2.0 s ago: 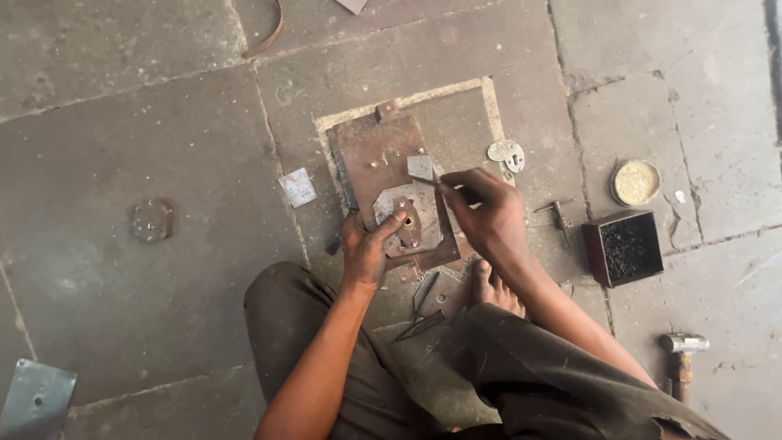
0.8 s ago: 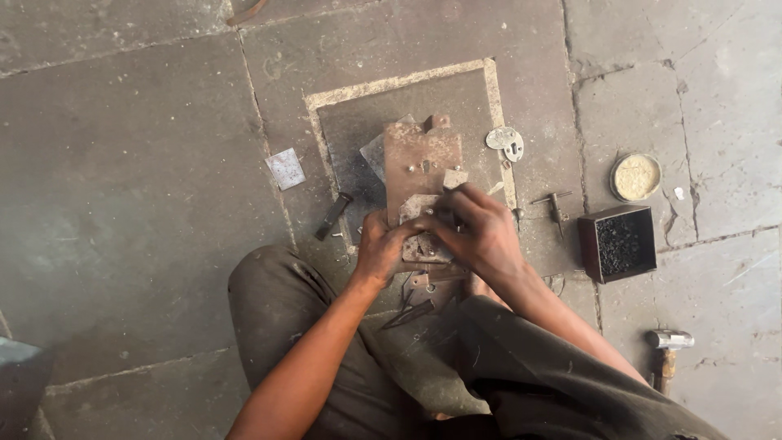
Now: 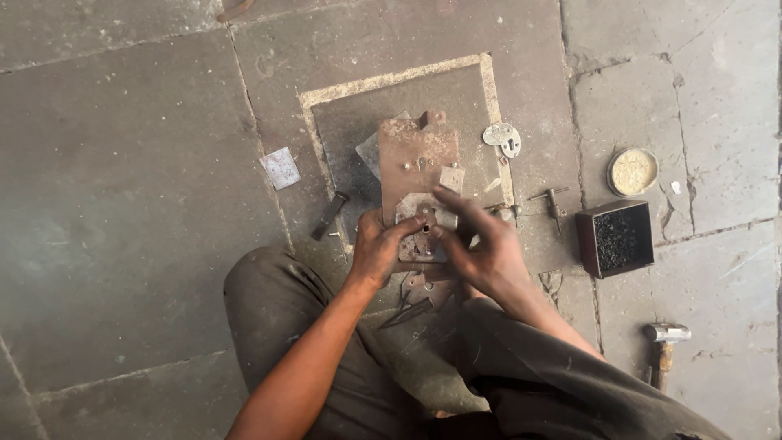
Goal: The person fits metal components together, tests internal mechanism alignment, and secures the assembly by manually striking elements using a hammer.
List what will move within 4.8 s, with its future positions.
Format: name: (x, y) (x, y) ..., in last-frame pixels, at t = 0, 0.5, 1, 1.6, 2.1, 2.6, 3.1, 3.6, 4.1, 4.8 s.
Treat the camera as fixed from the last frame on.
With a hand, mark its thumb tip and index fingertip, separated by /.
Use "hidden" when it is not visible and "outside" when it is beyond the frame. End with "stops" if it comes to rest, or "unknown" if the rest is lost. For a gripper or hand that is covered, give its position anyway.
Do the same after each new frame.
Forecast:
rusty metal lock plate assembly: (419, 196) (426, 195) (430, 212) (434, 211) (433, 204) (375, 162) (373, 160) (366, 170) stops
left hand: (420, 222)/(422, 222) (432, 230)/(433, 223) (437, 237)/(434, 228) (440, 241)/(437, 231) (436, 244)/(436, 233) (398, 207)/(387, 192) (388, 199)/(382, 186) stops
right hand: (442, 227)/(440, 199) (437, 215)/(438, 208) (460, 227)/(457, 200) (452, 224)/(452, 200) (442, 237)/(442, 224) (415, 180)/(421, 162) (420, 278)/(410, 266) (455, 233)/(454, 225) (405, 217)/(396, 205) (396, 215)/(400, 207)

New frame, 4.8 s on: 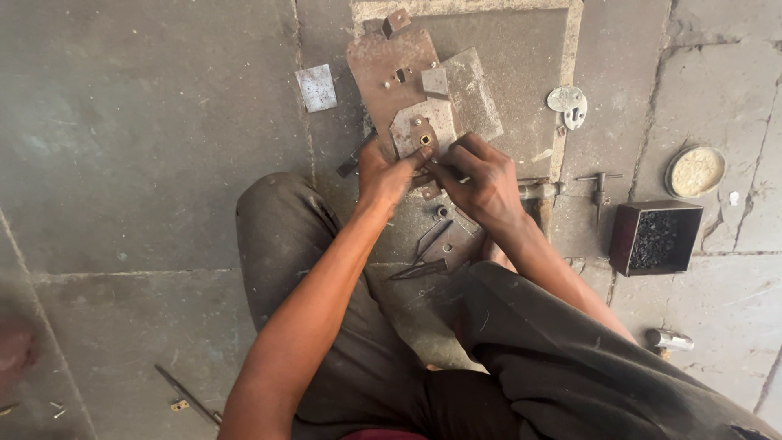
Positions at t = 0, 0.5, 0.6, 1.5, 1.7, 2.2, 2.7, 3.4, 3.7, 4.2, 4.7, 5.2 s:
rusty metal lock plate assembly: (407, 105) (409, 105) (409, 105) (409, 104) (409, 103) (409, 103) (409, 100) (413, 100) (414, 100) (412, 93) (427, 86) (512, 108)
left hand: (428, 149)/(420, 137) (428, 150)/(415, 136) (428, 149)/(416, 134) (429, 150)/(417, 141) (429, 150)/(416, 139) (429, 148)/(417, 138) (426, 145)/(411, 135) (425, 140)/(414, 131) (423, 143)/(414, 134) (414, 101)/(407, 99) (413, 85)/(412, 96) (487, 78)/(480, 104)
right hand: (433, 167)/(440, 160) (451, 178)/(461, 145) (456, 173)/(462, 144) (456, 167)/(456, 149) (457, 166)/(456, 151) (453, 169)/(457, 145) (438, 168)/(436, 151) (439, 162)/(433, 143) (431, 160)/(431, 142) (425, 112)/(425, 101) (461, 96)/(473, 40) (536, 136)/(565, 68)

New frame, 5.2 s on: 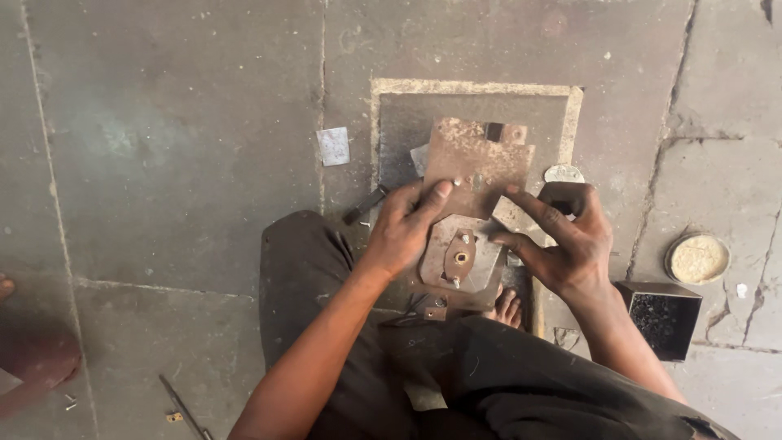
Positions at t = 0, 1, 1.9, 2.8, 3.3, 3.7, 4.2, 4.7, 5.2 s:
rusty metal lock plate assembly: (468, 214) (394, 137) (405, 157) (405, 166) (405, 165) (409, 163) (409, 162) (430, 191) (446, 196)
ball-peen hammer with wooden handle: (539, 299) (539, 287) (450, 241) (477, 184) (500, 206) (527, 223) (532, 231) (541, 301) (541, 301)
left hand: (445, 188)/(448, 201) (377, 150)/(378, 142) (388, 168)/(391, 162) (387, 172)/(387, 166) (390, 171)/(388, 164) (391, 171)/(390, 166) (393, 170)/(391, 165) (417, 185)/(418, 179) (447, 197)/(428, 197)
right hand: (489, 241)/(510, 190) (525, 291)/(559, 282) (450, 252)/(434, 221) (472, 215)/(470, 166) (501, 228)/(508, 183) (514, 252)/(525, 216) (517, 265)/(534, 224) (486, 242)/(492, 218) (449, 222)/(450, 213)

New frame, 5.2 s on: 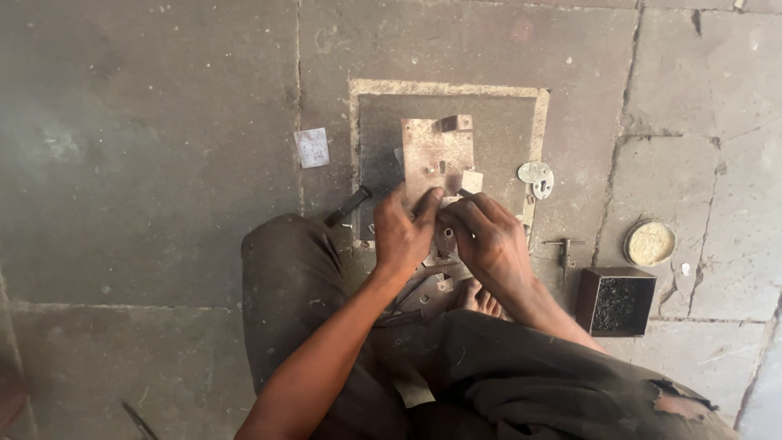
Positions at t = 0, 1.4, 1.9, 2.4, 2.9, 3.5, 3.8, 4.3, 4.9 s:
rusty metal lock plate assembly: (440, 193) (458, 216) (462, 218) (459, 214) (460, 215) (474, 233) (476, 237) (458, 212) (461, 212)
left hand: (440, 195)/(417, 196) (435, 182)/(442, 195) (436, 182)/(441, 196) (438, 183)/(443, 190) (432, 182)/(435, 203) (446, 195)/(455, 208) (446, 198)/(460, 209) (434, 181)/(426, 216) (446, 183)/(443, 190)
right hand: (447, 219)/(448, 209) (475, 212)/(474, 171) (481, 219)/(482, 188) (483, 213)/(493, 183) (482, 213)/(487, 177) (479, 219)/(481, 181) (482, 218)/(482, 182) (487, 216)/(495, 185) (485, 216)/(498, 187)

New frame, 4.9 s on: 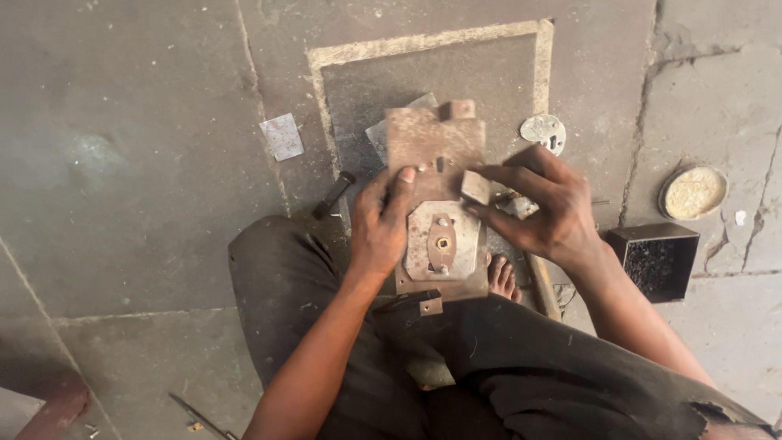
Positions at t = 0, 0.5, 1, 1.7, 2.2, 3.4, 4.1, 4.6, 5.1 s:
rusty metal lock plate assembly: (439, 205) (430, 202) (439, 210) (440, 207) (438, 224) (463, 253) (476, 265) (483, 264) (471, 246)
left hand: (413, 175)/(420, 176) (403, 174)/(407, 185) (417, 183)/(419, 192) (413, 175)/(418, 185) (408, 197)/(401, 189) (467, 253)/(464, 219) (463, 231)/(463, 246) (460, 226)/(473, 234) (470, 239)/(468, 222)
right hand: (467, 207)/(478, 172) (460, 206)/(465, 165) (442, 190)/(439, 176) (431, 182)/(432, 172) (490, 234)/(509, 199) outside (498, 274)/(500, 237) (500, 267)/(505, 237) (476, 269)/(484, 262)

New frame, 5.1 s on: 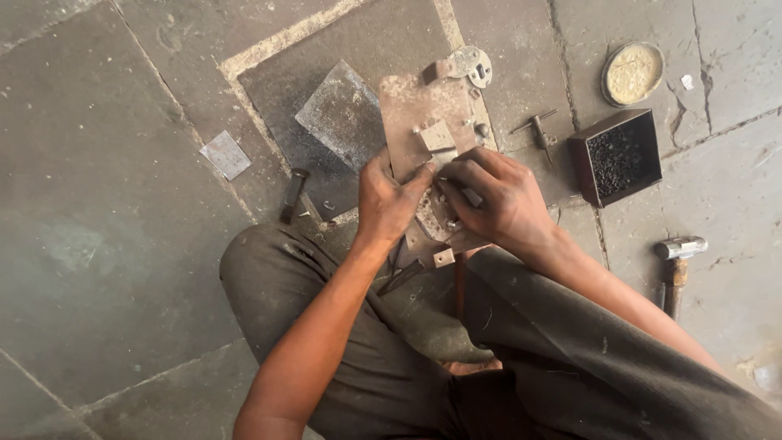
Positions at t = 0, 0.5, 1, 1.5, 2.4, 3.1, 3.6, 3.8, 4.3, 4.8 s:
rusty metal lock plate assembly: (435, 169) (414, 148) (409, 149) (430, 175) (415, 171) (423, 177) (419, 167) (417, 164) (405, 153) (106, 153)
left hand: (433, 165)/(427, 151) (403, 144)/(410, 148) (395, 141)/(403, 148) (399, 144)/(407, 169) (382, 144)/(393, 172) (392, 142)/(396, 167) (393, 143)/(406, 162) (388, 140)/(402, 150) (408, 153)/(397, 144) (114, 165)/(104, 158)
right hand: (446, 187)/(448, 174) (446, 197)/(445, 171) (425, 219)/(424, 209) (433, 174)/(428, 122) (444, 176)/(443, 132) (442, 173)/(437, 133) (450, 164)/(448, 122) (447, 157)/(442, 118) (418, 179)/(419, 166) (493, 168)/(511, 138)

